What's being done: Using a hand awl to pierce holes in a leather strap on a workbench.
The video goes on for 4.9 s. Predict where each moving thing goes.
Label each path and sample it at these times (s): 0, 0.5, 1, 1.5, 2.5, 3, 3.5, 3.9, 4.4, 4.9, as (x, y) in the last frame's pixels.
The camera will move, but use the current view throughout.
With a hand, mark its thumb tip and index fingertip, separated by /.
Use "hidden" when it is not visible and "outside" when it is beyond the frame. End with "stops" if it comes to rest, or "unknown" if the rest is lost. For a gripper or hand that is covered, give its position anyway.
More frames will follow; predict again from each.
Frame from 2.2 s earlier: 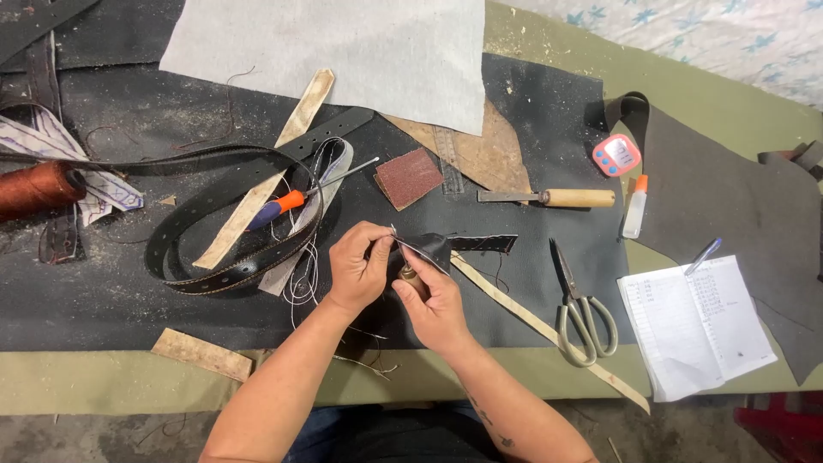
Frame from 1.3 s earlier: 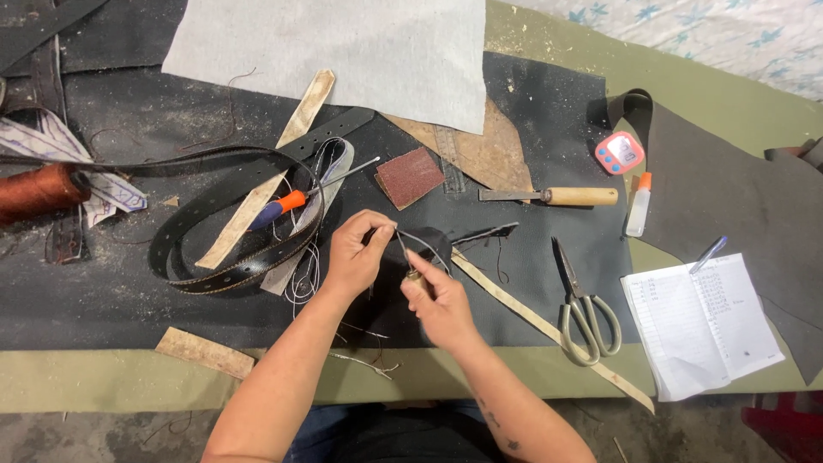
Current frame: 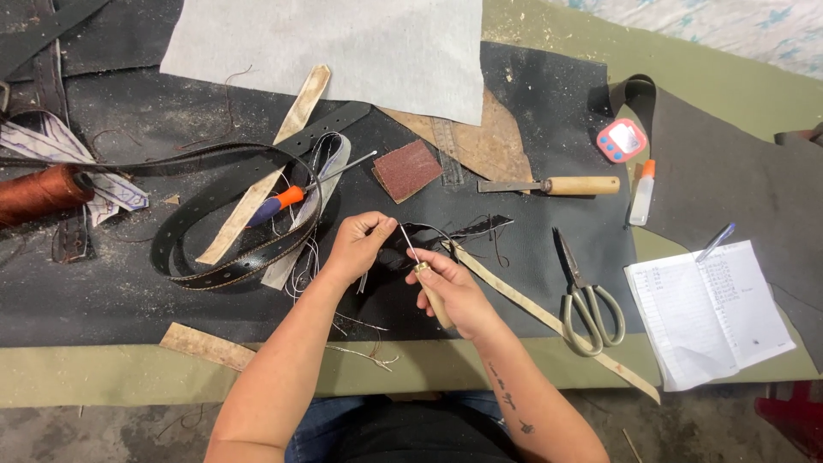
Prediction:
wooden-handled awl: (424, 274) (417, 263) (418, 258) (418, 255) (477, 252) (502, 251) (502, 246) (507, 251) (514, 272) (517, 261)
short black leather strap: (422, 237) (418, 223) (425, 221) (427, 224) (409, 211) (416, 219) (406, 213) (403, 213) (403, 214) (396, 222)
left hand: (392, 215)/(394, 238) (383, 209)/(392, 226) (384, 208)/(392, 226) (389, 211)/(396, 228) (361, 196)/(372, 209) (376, 210)/(379, 213) (369, 215)/(375, 207) (365, 203)/(374, 206) (374, 206)/(377, 209) (368, 215)/(368, 214)
right hand: (422, 270)/(410, 251) (423, 260)/(408, 239) (422, 264)/(412, 244) (420, 261)/(411, 242) (811, 360)/(816, 348) (489, 257)/(503, 243) (492, 248)/(501, 244) (496, 252)/(508, 250) (502, 273)/(506, 266) (506, 263)/(504, 256)

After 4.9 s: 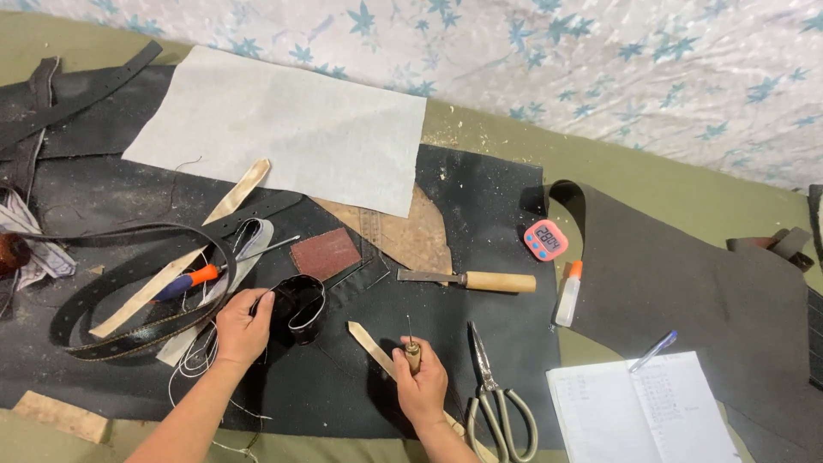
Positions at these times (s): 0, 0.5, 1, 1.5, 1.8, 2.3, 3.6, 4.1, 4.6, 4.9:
wooden-handled awl: (413, 351) (430, 354) (376, 365) (282, 352) (281, 349) (280, 348) (277, 345) (283, 339) (277, 343) (270, 348)
left hand: (269, 296)/(273, 295) (259, 298)/(264, 292) (258, 301)/(268, 299) (257, 304)/(267, 300) (258, 307)/(268, 300) (258, 307)/(268, 301) (261, 304)/(267, 309) (266, 307)/(270, 312) stops
right hand: (399, 353)/(402, 345) (417, 355)/(420, 343) (374, 371)/(378, 341) (283, 358)/(276, 332) (283, 355)/(275, 332) (281, 354)/(274, 331) (279, 350)/(274, 332) (288, 346)/(277, 330) (275, 348)/(270, 328) (269, 352)/(266, 330)

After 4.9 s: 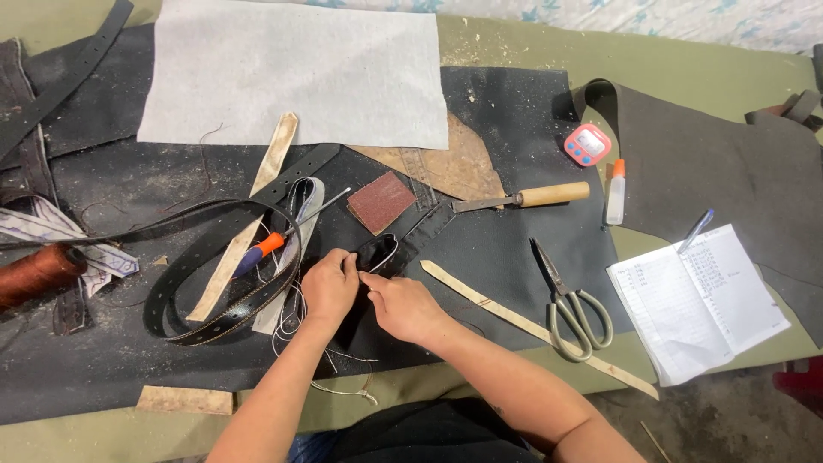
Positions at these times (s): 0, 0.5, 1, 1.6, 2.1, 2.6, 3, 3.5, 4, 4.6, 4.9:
wooden-handled awl: (370, 291) (368, 287) (380, 294) (376, 282) (383, 289) (387, 287) (393, 287) (411, 298) (451, 286) (419, 284) (440, 282)
short black leather strap: (382, 253) (378, 253) (382, 254) (383, 248) (383, 247) (383, 246) (387, 249) (396, 268) (378, 252) (399, 258) (419, 274)
left hand: (352, 257)/(350, 264) (350, 254)/(349, 263) (353, 254)/(352, 257) (345, 256)/(344, 246) (344, 249)/(350, 248) (342, 248)/(350, 250) (347, 249)/(354, 251) (366, 259)/(372, 265) (344, 252)/(348, 251) (361, 284)/(397, 266) (399, 284)/(405, 256)
right hand: (373, 294)/(359, 275) (370, 291)/(361, 275) (375, 282)/(361, 268) (375, 289)/(368, 271) (383, 279)/(369, 267) (385, 273)/(367, 266) (392, 276)/(372, 270) (415, 297)/(399, 285) (443, 302)/(440, 286) (388, 313)/(407, 277) (435, 304)/(425, 288)

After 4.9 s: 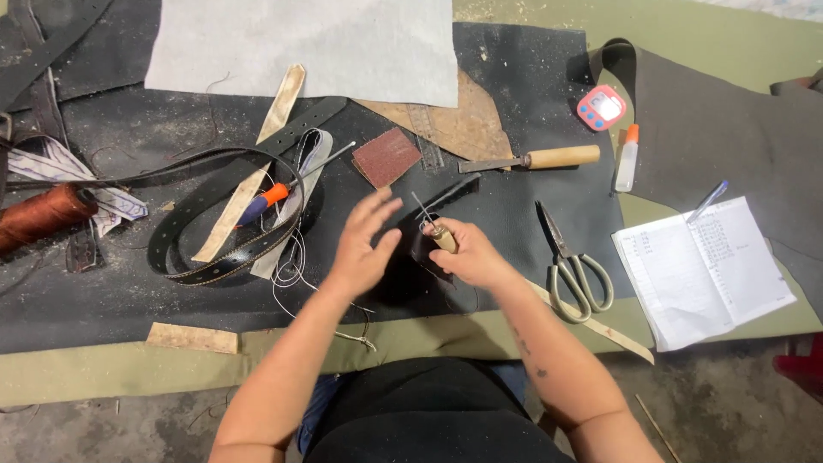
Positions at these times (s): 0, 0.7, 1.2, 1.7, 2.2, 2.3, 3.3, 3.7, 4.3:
wooden-handled awl: (440, 234) (447, 231) (443, 218) (410, 255) (411, 252) (412, 252) (409, 251) (405, 245) (414, 243)
short black leather strap: (419, 225) (425, 229) (380, 237) (387, 237) (388, 235) (388, 234) (392, 223) (401, 201) (396, 210)
left hand: (399, 232)/(405, 204) (415, 252)/(418, 229) (376, 226)/(382, 215) (375, 224)/(381, 213) (374, 225)/(382, 215) (374, 225)/(382, 216) (388, 214)/(384, 220) (392, 203)/(385, 213) (378, 206)/(378, 211)
right hand: (434, 256)/(425, 239) (449, 249)/(439, 247) (430, 226)/(432, 201) (412, 264)/(405, 241) (413, 261)/(406, 240) (413, 261)/(405, 240) (409, 258)/(401, 237) (405, 251)/(394, 224) (416, 251)/(408, 223)

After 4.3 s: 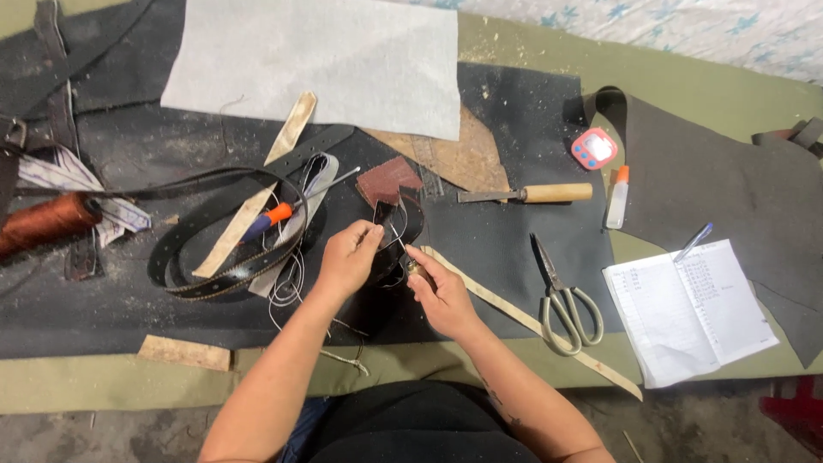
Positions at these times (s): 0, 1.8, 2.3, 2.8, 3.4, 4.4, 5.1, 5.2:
wooden-handled awl: (414, 268) (499, 261) (459, 286) (435, 304) (435, 301) (442, 282) (432, 286) (431, 289)
short black leather strap: (397, 234) (468, 219) (456, 234) (430, 246) (429, 244) (428, 232) stops
left hand: (381, 230)/(380, 234) (139, 251)/(139, 225) (409, 242)/(416, 269) (407, 244)/(397, 276) (392, 237)/(386, 253) (402, 239)/(399, 221) (419, 244)/(414, 244) (417, 250)/(411, 248)
right hand: (415, 276)/(409, 248) (495, 272)/(499, 245) (456, 301)/(456, 271) (429, 315)/(426, 286) (428, 311)/(425, 284) (441, 288)/(432, 265) (433, 293)/(426, 269) (430, 299)/(425, 273)

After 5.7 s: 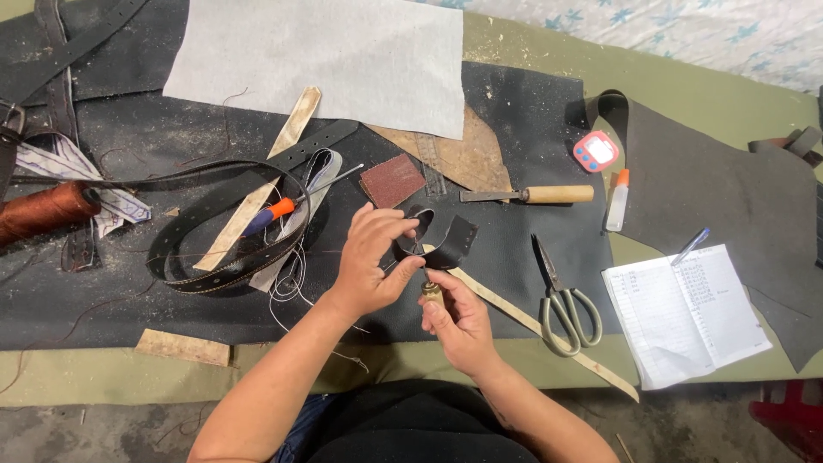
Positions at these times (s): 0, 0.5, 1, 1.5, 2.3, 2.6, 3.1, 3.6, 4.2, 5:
wooden-handled awl: (431, 291) (428, 299) (421, 317) (427, 310) (432, 285) (432, 280) (437, 280) (444, 288) stops
short black leather strap: (436, 243) (425, 247) (425, 251) (419, 248) (414, 242) (412, 240) (410, 247) (416, 244) (416, 248) (430, 238)
left hand: (426, 259)/(417, 223) (410, 262)/(414, 245) (399, 275)/(406, 263) (399, 257)/(405, 260) (401, 230)/(404, 246) (394, 224)/(395, 246) (398, 226)/(398, 249) (403, 230)/(404, 246) (405, 232)/(407, 249) (416, 248)/(415, 245)
right hand: (430, 304)/(427, 277) (425, 313)/(422, 285) (418, 330)/(418, 300) (418, 320)/(423, 295) (427, 296)/(427, 271) (434, 290)/(427, 266) (432, 290)/(433, 263) (450, 289)/(434, 269) (456, 290)/(439, 273) (446, 301)/(442, 273)

